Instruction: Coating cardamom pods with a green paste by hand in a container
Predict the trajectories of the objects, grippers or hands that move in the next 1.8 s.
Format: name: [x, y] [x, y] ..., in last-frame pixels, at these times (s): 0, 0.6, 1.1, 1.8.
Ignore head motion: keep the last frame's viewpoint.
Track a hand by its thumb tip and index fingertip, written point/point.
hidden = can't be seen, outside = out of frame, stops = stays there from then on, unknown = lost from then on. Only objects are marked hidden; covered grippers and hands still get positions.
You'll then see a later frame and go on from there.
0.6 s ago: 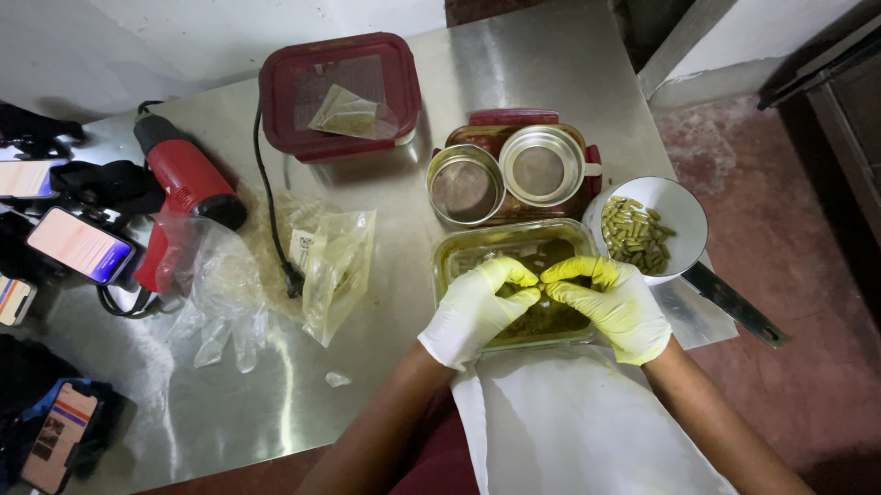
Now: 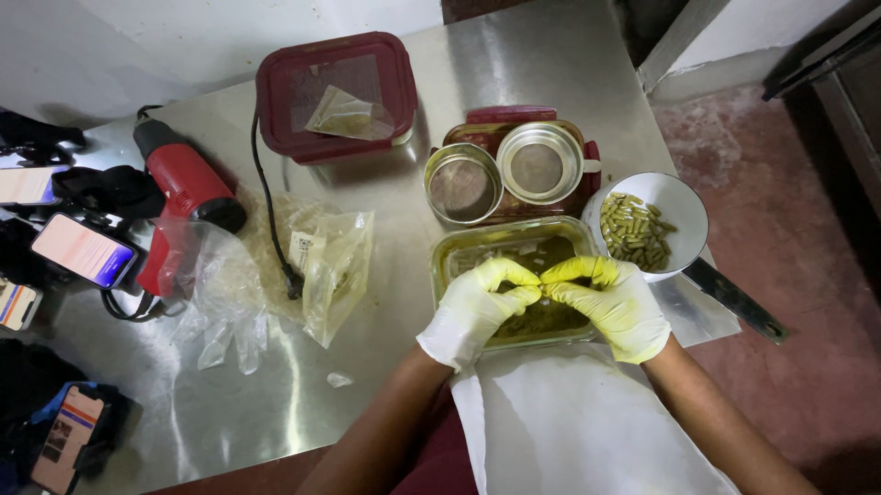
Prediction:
small green capsule-shaped pod: [542, 287] [531, 290] [596, 291] [608, 290]
left hand: [536, 291]/[533, 279] [528, 295]/[526, 293] [541, 299]/[527, 237] [524, 313]/[510, 257]
right hand: [543, 293]/[547, 278] [544, 301]/[541, 284] [576, 285]/[563, 277] [587, 284]/[579, 271]

